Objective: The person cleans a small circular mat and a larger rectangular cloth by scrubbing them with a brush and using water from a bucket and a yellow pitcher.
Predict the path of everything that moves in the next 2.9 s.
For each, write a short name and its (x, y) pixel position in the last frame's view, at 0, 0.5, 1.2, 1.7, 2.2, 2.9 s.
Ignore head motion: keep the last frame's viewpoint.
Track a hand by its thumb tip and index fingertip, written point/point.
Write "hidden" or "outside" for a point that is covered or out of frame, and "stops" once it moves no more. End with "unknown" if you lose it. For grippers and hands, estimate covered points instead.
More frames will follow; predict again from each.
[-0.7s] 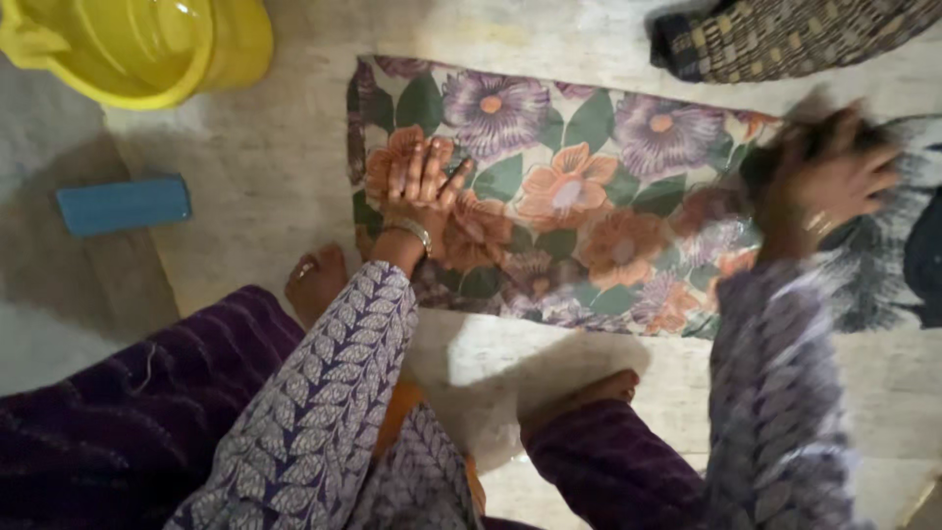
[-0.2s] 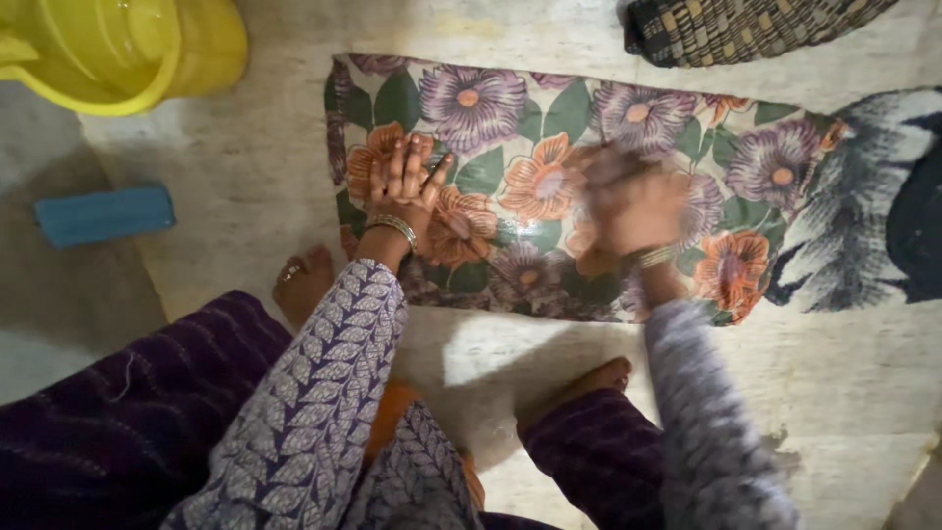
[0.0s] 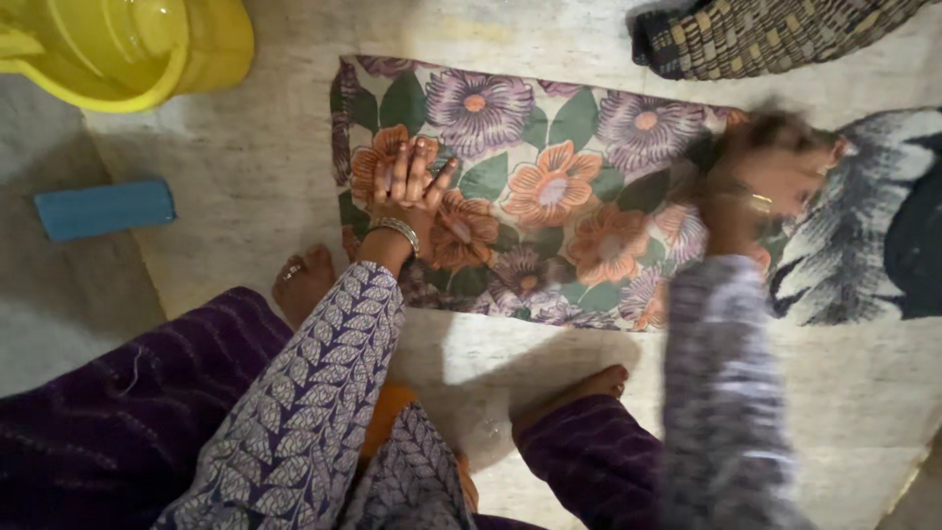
dark oval scrub brush: (751, 152) (765, 168) (624, 123) (644, 266) (589, 339) (485, 391)
left hand: (434, 250)/(451, 158) (439, 236)/(460, 158) (430, 235)/(450, 161) (441, 210)/(452, 166) (403, 303)/(403, 271) (405, 275)/(356, 241)
right hand: (713, 128)/(804, 143) (720, 145)/(790, 143) (609, 116)/(668, 99) (608, 235)/(659, 218) (560, 341)/(608, 326) (649, 334)/(649, 344)

